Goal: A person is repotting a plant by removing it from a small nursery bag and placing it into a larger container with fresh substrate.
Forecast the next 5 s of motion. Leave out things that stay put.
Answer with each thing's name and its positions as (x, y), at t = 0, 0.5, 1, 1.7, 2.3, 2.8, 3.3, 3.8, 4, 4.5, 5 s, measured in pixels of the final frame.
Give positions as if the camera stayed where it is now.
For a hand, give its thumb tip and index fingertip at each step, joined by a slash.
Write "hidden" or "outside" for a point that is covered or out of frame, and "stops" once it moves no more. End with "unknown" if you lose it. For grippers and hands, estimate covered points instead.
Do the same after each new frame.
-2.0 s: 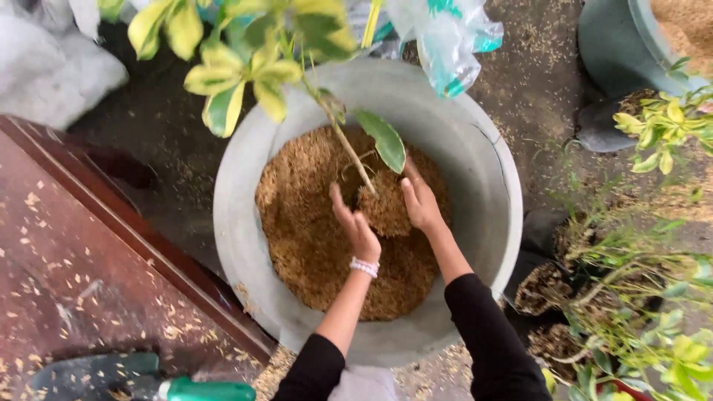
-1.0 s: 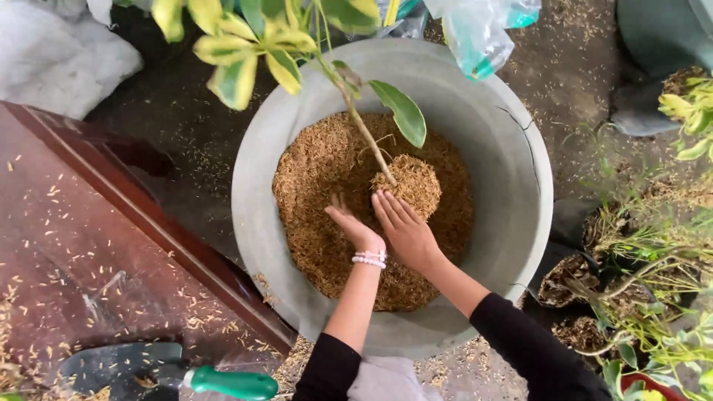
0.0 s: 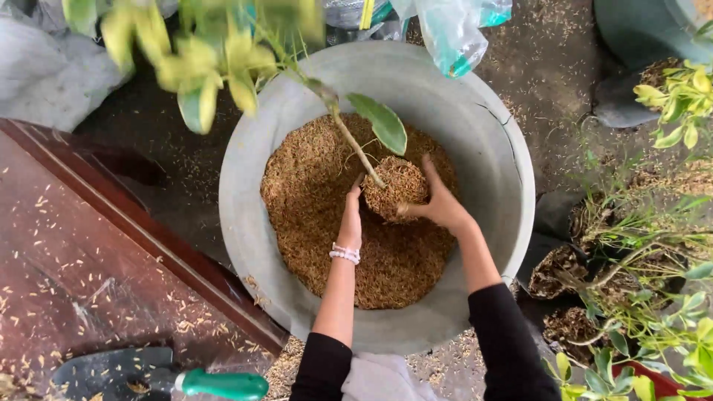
left hand: (360, 181)/(357, 175) (372, 172)/(371, 167) (385, 164)/(382, 156) (347, 157)/(373, 150) (352, 161)/(357, 157) (377, 186)/(369, 187) (380, 192)/(378, 187) (342, 179)/(342, 189) (345, 189)/(342, 191) (364, 183)/(357, 201) (376, 199)/(371, 201)
right hand: (398, 208)/(424, 160) (404, 171)/(417, 147) (403, 171)/(412, 156) (411, 153)/(405, 160) (376, 198)/(386, 155) (393, 230)/(386, 190) (385, 235)/(382, 189) (365, 256)/(353, 216) (352, 278)/(348, 253) (403, 211)/(415, 219) (386, 234)/(395, 187)

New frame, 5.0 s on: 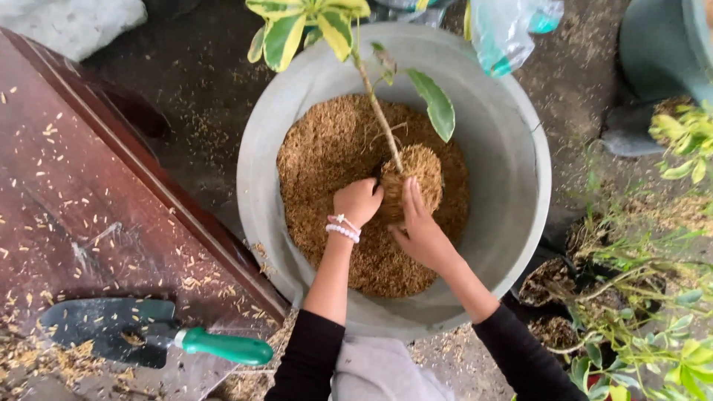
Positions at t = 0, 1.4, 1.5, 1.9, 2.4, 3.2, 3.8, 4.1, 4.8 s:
variegated plant in black nursery bag: (410, 178) (412, 165) (408, 168) (412, 170) (413, 176) (414, 178) (405, 190) (404, 194) (412, 189)
left hand: (382, 190)/(374, 192) (396, 168)/(379, 153) (392, 168)/(378, 152) (391, 179)/(384, 150) (390, 177)/(384, 147) (392, 165)/(394, 147) (408, 164)/(396, 153) (401, 167)/(389, 157) (383, 160)/(384, 161)
right hand: (394, 224)/(410, 180) (403, 193)/(411, 155) (404, 199)/(409, 159) (426, 180)/(459, 154) (414, 188)/(435, 174) (430, 183)/(437, 173) (415, 179)/(425, 166) (419, 175)/(427, 165) (431, 180)/(442, 157)

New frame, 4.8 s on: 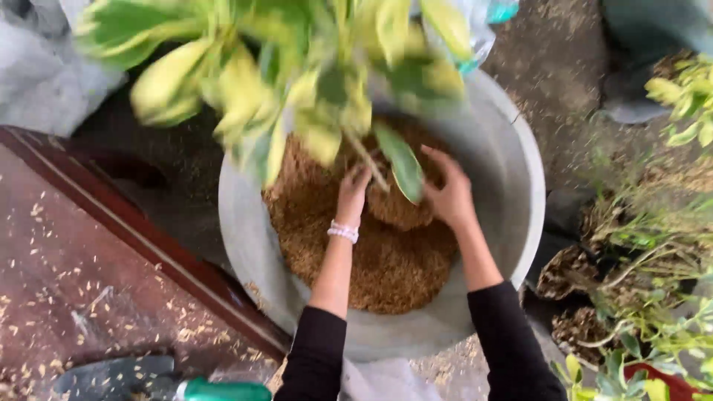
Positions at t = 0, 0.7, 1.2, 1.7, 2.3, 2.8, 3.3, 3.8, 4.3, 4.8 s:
variegated plant in black nursery bag: (398, 196) (390, 193) (397, 185) (393, 185) (396, 186) (394, 186) (403, 180) (399, 184) stops
left hand: (370, 170)/(373, 170) (345, 163)/(372, 149) (370, 189)/(358, 185) (386, 194)/(359, 174) (399, 223)/(381, 189) (381, 203)/(375, 203) (369, 189)/(369, 186) (377, 197)/(361, 198) (363, 190)/(361, 204) (361, 188)/(358, 201)
right hand: (416, 183)/(424, 158) (367, 215)/(388, 162) (404, 170)/(411, 167) (385, 225)/(407, 180) (404, 227)/(406, 176) (404, 205)/(408, 184) (397, 239)/(392, 195) (392, 223)/(404, 177) (378, 288)/(382, 246) (394, 269)/(388, 248)

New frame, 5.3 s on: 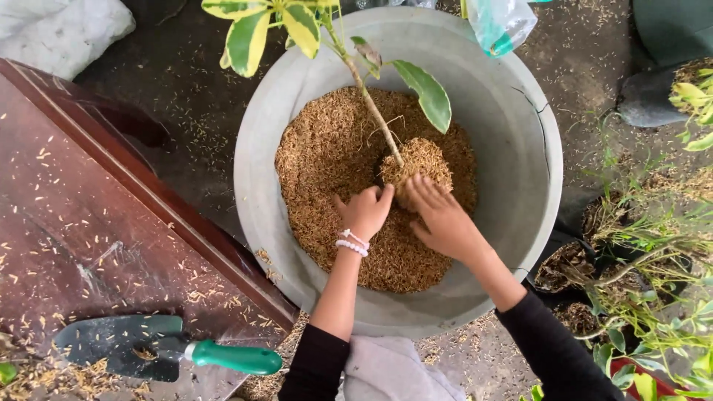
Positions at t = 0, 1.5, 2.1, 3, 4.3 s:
left hand: (392, 187)/(388, 202) (404, 198)/(403, 177) (392, 200)/(388, 175) (382, 171)/(378, 170) (366, 167)/(391, 157)
right hand: (415, 218)/(412, 174) (424, 197)/(427, 155) (418, 166)/(419, 148) (406, 160)/(417, 137) (405, 138)/(406, 133)

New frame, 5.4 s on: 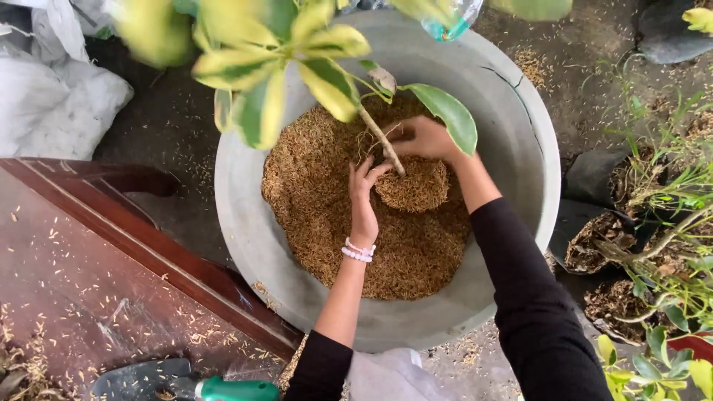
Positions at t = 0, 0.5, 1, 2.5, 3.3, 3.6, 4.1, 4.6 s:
variegated plant in black nursery bag: (410, 180) (409, 179) (411, 181) (424, 193) (414, 196) (414, 199) (416, 194) (408, 194)
left hand: (364, 178)/(390, 164) (354, 174)/(388, 160) (347, 170)/(384, 155) (402, 186)/(417, 174) (392, 182)/(385, 175) (390, 181)/(390, 180) (387, 179)/(388, 186) (380, 180)/(383, 188)
right hand: (385, 151)/(389, 131) (397, 155)/(403, 121) (434, 171)/(444, 154) (425, 174)/(424, 156) (385, 181)/(396, 166) (405, 177)/(401, 157) (409, 181)/(410, 156) (406, 167)/(404, 152)

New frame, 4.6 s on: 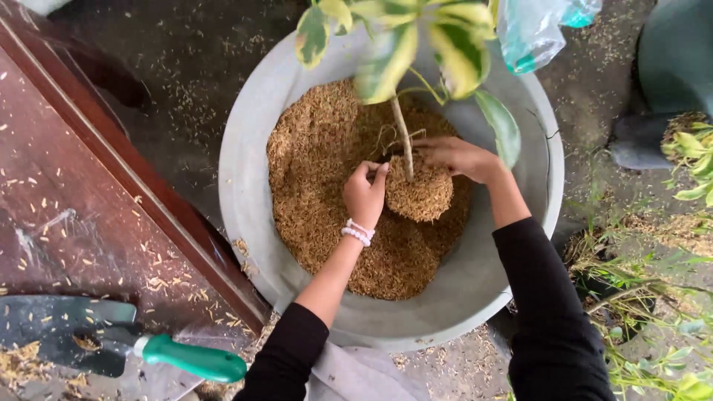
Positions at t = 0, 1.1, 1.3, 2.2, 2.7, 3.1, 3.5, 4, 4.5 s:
variegated plant in black nursery bag: (418, 186) (424, 174) (423, 172) (429, 172) (437, 190) (429, 177) (472, 188) outside outside
left hand: (387, 164)/(385, 173) (412, 186)/(403, 154) (400, 180)/(402, 153) (389, 174)/(386, 156) (367, 171)/(390, 173) (389, 145)/(398, 139) (425, 151)/(439, 140) (90, 317)/(126, 261) outside
right hand: (425, 159)/(419, 145) (405, 205)/(429, 149) (402, 191)/(423, 153) (406, 181)/(430, 140) (504, 169)/(488, 162) (479, 187)/(467, 181) (536, 194)/(512, 170) outside/(294, 290) (55, 367)/(74, 278)

